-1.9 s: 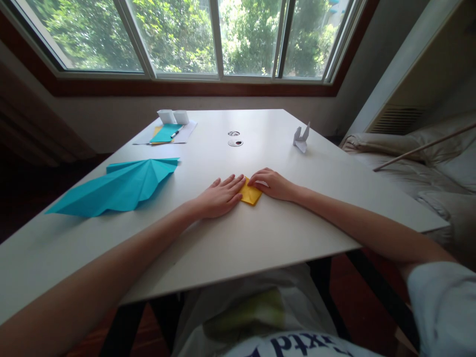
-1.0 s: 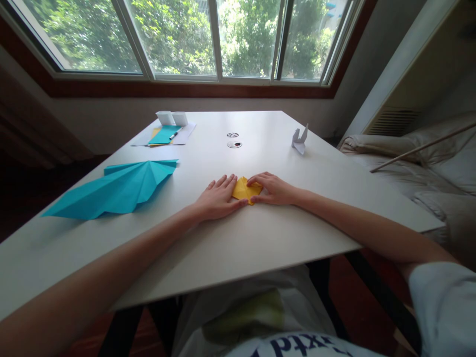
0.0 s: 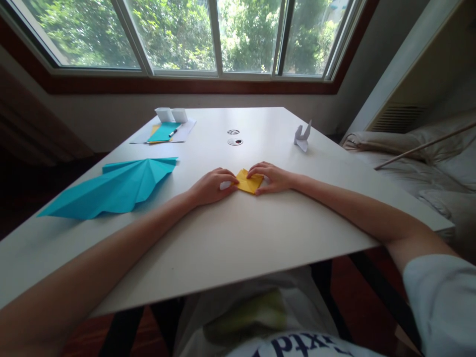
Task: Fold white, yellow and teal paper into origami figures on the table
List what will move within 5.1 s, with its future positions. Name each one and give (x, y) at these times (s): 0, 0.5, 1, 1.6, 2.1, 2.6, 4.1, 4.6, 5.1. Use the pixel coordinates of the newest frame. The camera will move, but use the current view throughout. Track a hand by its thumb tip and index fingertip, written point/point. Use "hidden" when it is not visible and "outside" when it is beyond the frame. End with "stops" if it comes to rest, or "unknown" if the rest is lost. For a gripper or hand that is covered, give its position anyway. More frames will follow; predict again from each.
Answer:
yellow origami paper boat: (248, 182) (246, 181) (246, 181) (245, 179) (244, 180) (246, 180) (244, 179) (245, 180) (242, 171)
left hand: (237, 189)/(241, 185) (235, 182)/(239, 183) (235, 180)/(235, 183) (232, 176)/(232, 179) (231, 176)/(228, 179) (230, 180)/(244, 180) (224, 182)/(227, 183) (228, 185)/(233, 169) (230, 175)/(233, 176)
right hand: (256, 196)/(247, 180) (255, 186)/(249, 179) (255, 178)/(253, 181) (257, 173)/(249, 167) (256, 174)/(249, 175) (256, 176)/(248, 177) (267, 178)/(260, 182) (262, 180)/(259, 180) (260, 182)/(256, 178)

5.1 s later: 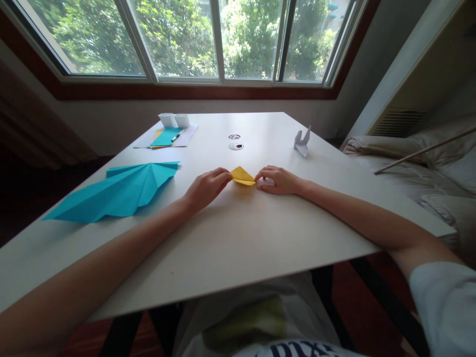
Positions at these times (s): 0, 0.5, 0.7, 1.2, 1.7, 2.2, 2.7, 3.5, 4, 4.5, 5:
yellow origami paper boat: (242, 177) (242, 171) (243, 177) (244, 183) (245, 184) (245, 183) (245, 187) stops
left hand: (230, 181)/(234, 181) (232, 171)/(228, 169) (234, 179)/(230, 178) (233, 186)/(231, 184) (234, 188)/(237, 188) (241, 191)/(238, 189) (241, 191)/(238, 180) (240, 195)/(251, 196) (235, 200)/(252, 199) (230, 206)/(249, 196) (230, 207)/(248, 196)
right hand: (260, 188)/(256, 183) (257, 173)/(256, 173) (258, 176)/(255, 174) (260, 182)/(256, 180) (260, 182)/(256, 182) (260, 182)/(257, 183) (260, 182)/(255, 183) (259, 188)/(253, 191) (258, 189)/(246, 189) (259, 188)/(248, 188) (267, 184)/(259, 186)

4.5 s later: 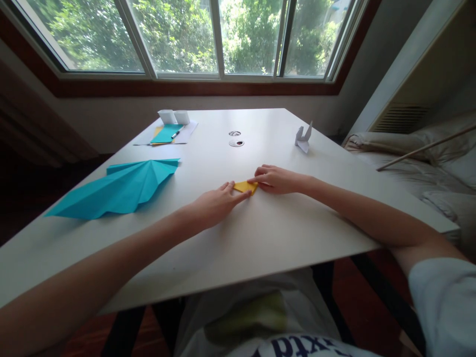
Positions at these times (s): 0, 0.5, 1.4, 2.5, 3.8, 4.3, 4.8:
yellow origami paper boat: (246, 186) (246, 187) (244, 186) (244, 185) (245, 173) stops
left hand: (230, 202)/(250, 192) (230, 203)/(249, 192) (229, 205)/(251, 195) (246, 178)/(246, 182) (247, 176)/(242, 174) (246, 176)/(239, 168) (241, 177)/(241, 168)
right hand: (259, 185)/(248, 184) (268, 180)/(260, 182) (254, 185)/(250, 180) (255, 176)/(253, 176) (246, 183)/(245, 172) (247, 181)/(245, 170) (253, 174)/(250, 167)

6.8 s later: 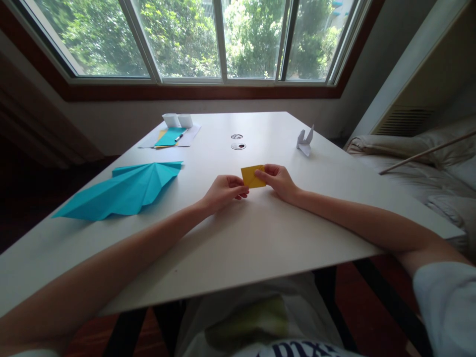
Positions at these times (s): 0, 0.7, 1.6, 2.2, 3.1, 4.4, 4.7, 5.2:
yellow origami paper boat: (253, 177) (253, 184) (252, 185) (252, 189) (249, 192) stops
left hand: (252, 189)/(249, 188) (253, 184)/(248, 186) (249, 180)/(248, 178) (249, 180)/(247, 181) (237, 182)/(241, 182) (246, 187)/(243, 188) stops
right hand: (256, 172)/(257, 175) (256, 174)/(258, 177) (253, 177)/(252, 176) (255, 180)/(253, 179) (261, 181)/(259, 183) (254, 183)/(253, 185) (253, 183)/(252, 185) (250, 186)/(251, 187)

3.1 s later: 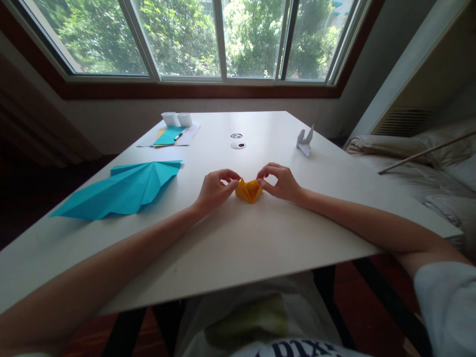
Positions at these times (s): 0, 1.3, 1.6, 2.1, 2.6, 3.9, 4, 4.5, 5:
yellow origami paper boat: (249, 190) (250, 192) (250, 192) (250, 192) (251, 192) (247, 175) stops
left hand: (237, 181)/(241, 181) (246, 185)/(244, 187) (249, 186)/(245, 188) (249, 186)/(245, 187) (248, 187)/(246, 187) (248, 177)/(246, 169) (248, 177)/(245, 170) (248, 178)/(247, 172) (250, 179)/(250, 176)
right hand: (261, 180)/(259, 182) (255, 182)/(254, 183) (253, 182)/(252, 184) (250, 185)/(251, 185) (252, 185)/(251, 186) (254, 171)/(255, 170) (253, 174)/(253, 169) (250, 187)/(254, 190) (250, 185)/(255, 188)

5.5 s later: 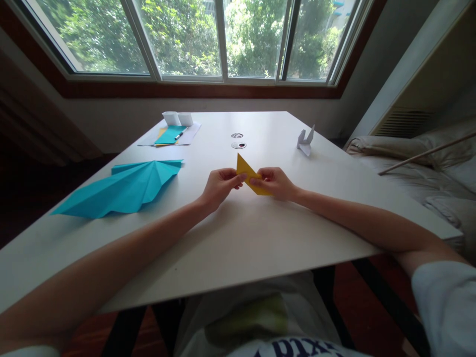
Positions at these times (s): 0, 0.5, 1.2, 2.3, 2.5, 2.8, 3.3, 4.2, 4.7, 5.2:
yellow origami paper boat: (251, 177) (251, 175) (248, 172) (251, 184) (250, 185) (249, 185) (249, 187) (251, 185) (293, 156) (313, 157)
left hand: (249, 177)/(246, 179) (250, 177)/(246, 180) (245, 174)/(242, 177) (244, 184)/(241, 179) (245, 186)/(241, 179) (247, 187)/(241, 180) (248, 186)/(243, 181) (248, 183)/(242, 178) (238, 169)/(238, 175) (237, 167)/(238, 176)
right hand: (251, 183)/(258, 185) (251, 190)/(253, 190) (255, 187)/(258, 186) (256, 183)/(252, 172) (253, 185)/(253, 179) (253, 189)/(255, 184) (252, 189)/(252, 185) (252, 181)/(251, 181) (298, 151)/(296, 153) (321, 152)/(317, 153)

